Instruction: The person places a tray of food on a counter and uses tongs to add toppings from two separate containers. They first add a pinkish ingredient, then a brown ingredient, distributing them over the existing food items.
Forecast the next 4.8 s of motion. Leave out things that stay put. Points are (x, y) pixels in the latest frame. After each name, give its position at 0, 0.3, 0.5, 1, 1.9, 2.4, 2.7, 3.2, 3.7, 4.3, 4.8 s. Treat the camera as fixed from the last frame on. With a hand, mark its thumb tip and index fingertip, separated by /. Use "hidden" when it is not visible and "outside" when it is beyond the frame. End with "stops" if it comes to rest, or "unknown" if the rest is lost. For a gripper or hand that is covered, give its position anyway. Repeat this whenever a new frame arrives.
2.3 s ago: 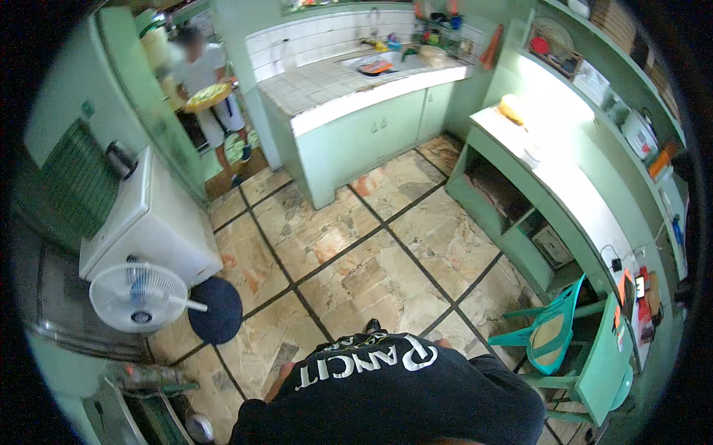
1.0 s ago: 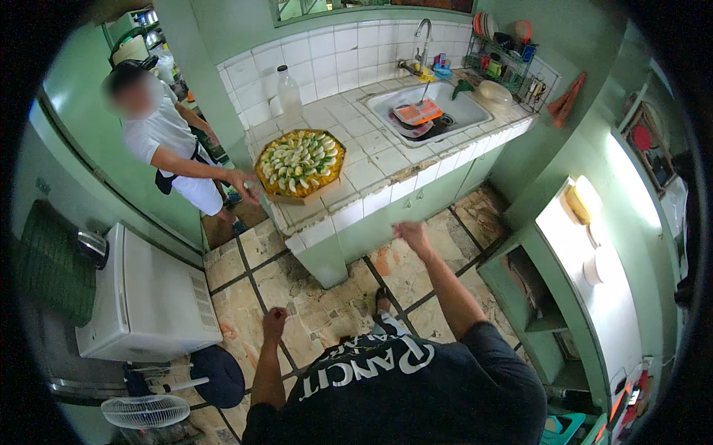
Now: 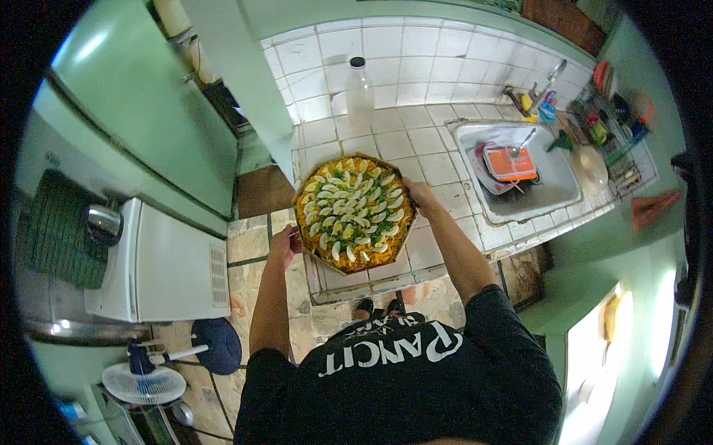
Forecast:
octagonal tray of noodles with egg slices: (354, 212) (352, 220) (359, 226) (460, 246) (598, 356) (612, 328) (614, 329) (616, 349) stops
round white tub lid: (596, 380) (596, 380) (596, 380) (596, 380) (596, 380) (596, 380) (596, 380) (593, 377) (607, 395) (601, 393) (601, 393)
metal tongs: hidden hidden hidden hidden (613, 343) (613, 343) (613, 343) (613, 343) (613, 343) (614, 341) (612, 400)
left hand: (287, 224)/(298, 229) (288, 221)/(300, 224) (298, 219)/(313, 220) (385, 199)/(396, 206) (584, 308)/(579, 314) (595, 285)/(588, 289) (594, 284)/(589, 285) (586, 374)/(584, 373) (571, 376)/(562, 379) (469, 324)/(464, 324) (551, 352)/(546, 352)
right hand: (402, 178)/(397, 191) (403, 193)/(394, 198) (410, 201)/(403, 204) (502, 246)/(490, 248) (577, 380)/(573, 376) (597, 351)/(593, 347) (594, 359)/(592, 358) (584, 379)/(587, 378) (601, 406)/(600, 406) (603, 351)/(611, 353) (596, 414)/(597, 412)

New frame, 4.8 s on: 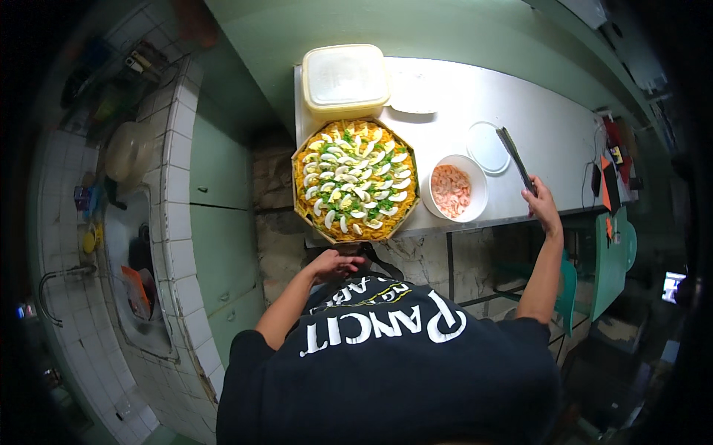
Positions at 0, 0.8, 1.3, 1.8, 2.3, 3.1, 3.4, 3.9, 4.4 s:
metal tongs: (516, 159) (518, 192) (481, 197) (481, 206) (410, 164) (422, 171) (466, 173) (478, 195) (412, 170)
left hand: (351, 260)/(357, 256) (361, 272)/(367, 274) (286, 273)/(287, 273) (272, 278)/(277, 279) (260, 268)/(263, 268) (268, 269)/(270, 269) (268, 273)/(271, 275) (265, 262)/(268, 262) (265, 271)/(267, 271)
right hand: (523, 189)/(523, 178) (527, 213)/(529, 207) (484, 210)/(491, 212) (489, 223)/(492, 225) (423, 180)/(430, 183) (436, 187)/(443, 192) (476, 192)/(476, 192) (484, 207)/(488, 211) (438, 192)/(442, 193)

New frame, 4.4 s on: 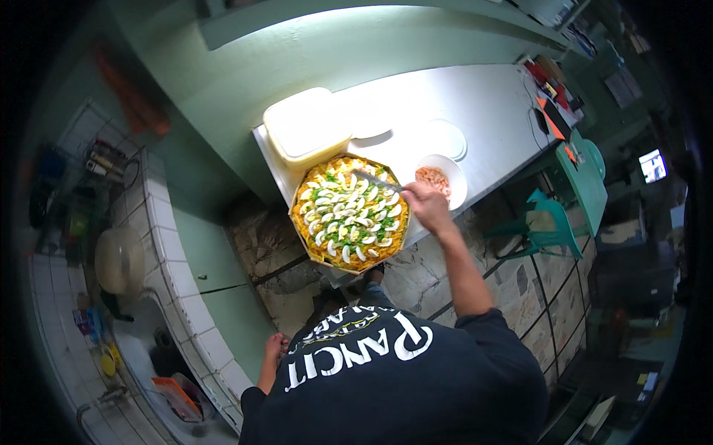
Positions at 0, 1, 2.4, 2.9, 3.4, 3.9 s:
metal tongs: (380, 181) (443, 181) (409, 198) (336, 216) (422, 199) (414, 205)
right hand: (408, 191)/(411, 191) (454, 190)/(460, 193) (426, 209)/(429, 208) (364, 223)/(360, 215) (437, 210)/(440, 209) (432, 216)/(435, 218)

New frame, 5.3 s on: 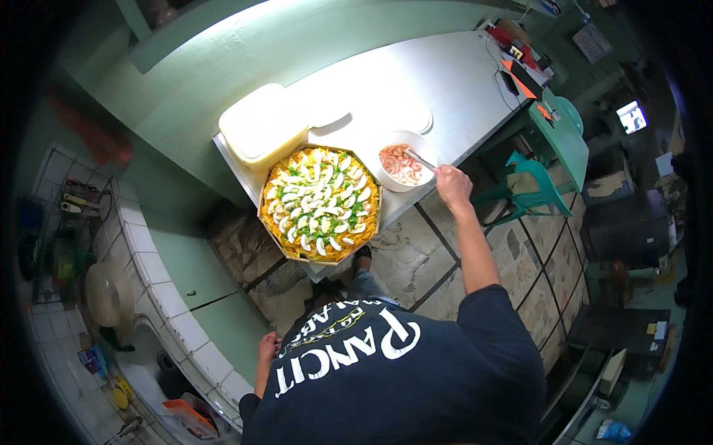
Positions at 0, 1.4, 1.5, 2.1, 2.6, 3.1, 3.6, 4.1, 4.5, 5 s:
metal tongs: (421, 160) (338, 235) (373, 189) (411, 166) (383, 224) (409, 196) (421, 157) (421, 157) (358, 176) (376, 162)
left hand: (273, 331)/(276, 329) (277, 340)/(279, 337) (276, 340)/(279, 338) (267, 329)/(271, 327) (274, 334)/(276, 331) (273, 325)/(276, 324) (277, 314)/(281, 314) (328, 319)/(338, 307) (335, 317)/(336, 309) (334, 314)/(333, 310)
right hand: (437, 170)/(441, 174) (367, 238)/(368, 234) (402, 202)/(400, 200) (426, 170)/(431, 171) (415, 230)/(415, 227) (434, 210)/(434, 210) (436, 163)/(441, 167) (437, 164)/(444, 168) (387, 187)/(386, 180) (397, 170)/(398, 161)

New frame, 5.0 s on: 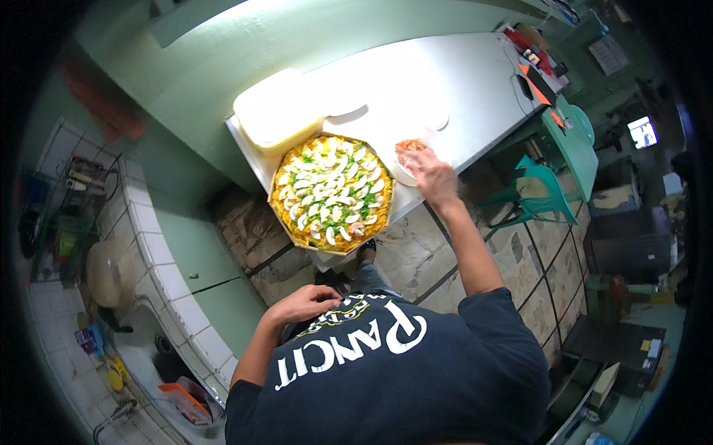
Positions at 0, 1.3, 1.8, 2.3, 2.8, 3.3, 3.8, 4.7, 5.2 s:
metal tongs: (392, 155) (340, 187) (439, 148) (424, 164) (354, 203) (440, 153) (417, 159) (383, 213) (439, 161)
left hand: (341, 304)/(340, 300) (293, 301)/(291, 302) (280, 329)/(281, 330) (278, 314)/(281, 315) stops
right hand: (413, 164)/(414, 155) (362, 198)/(362, 187) (457, 158)/(460, 159) (441, 169)/(444, 171) (382, 206)/(384, 203) (454, 163)/(454, 165) (434, 162)/(437, 165) (409, 221)/(409, 211) (455, 169)/(458, 171)

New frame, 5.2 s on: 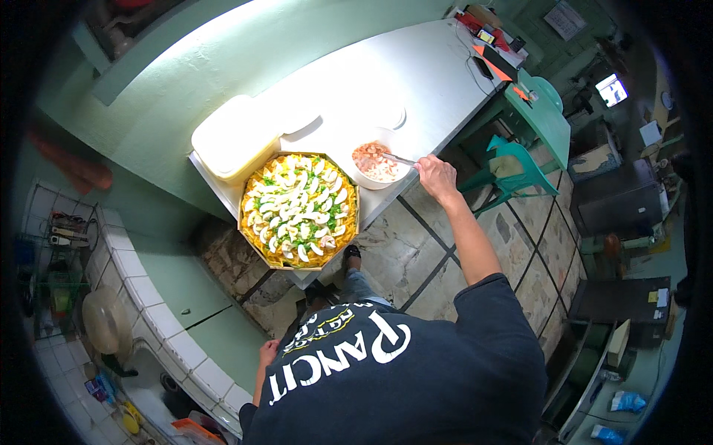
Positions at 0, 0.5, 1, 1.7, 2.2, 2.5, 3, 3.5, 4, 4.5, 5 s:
metal tongs: (400, 159) (399, 157) (398, 164) (358, 189) (378, 163) (398, 154) (403, 159) (334, 184) (404, 151) (402, 160) (318, 199)
right hand: (418, 165)/(422, 165) (417, 159)/(423, 162) (423, 168)/(425, 170) (389, 194)/(390, 190) (402, 176)/(404, 171) (418, 157)/(418, 151) (424, 158)/(426, 155) (359, 189)/(360, 183) (420, 154)/(424, 154) (418, 159)/(422, 162) (343, 201)/(346, 206)

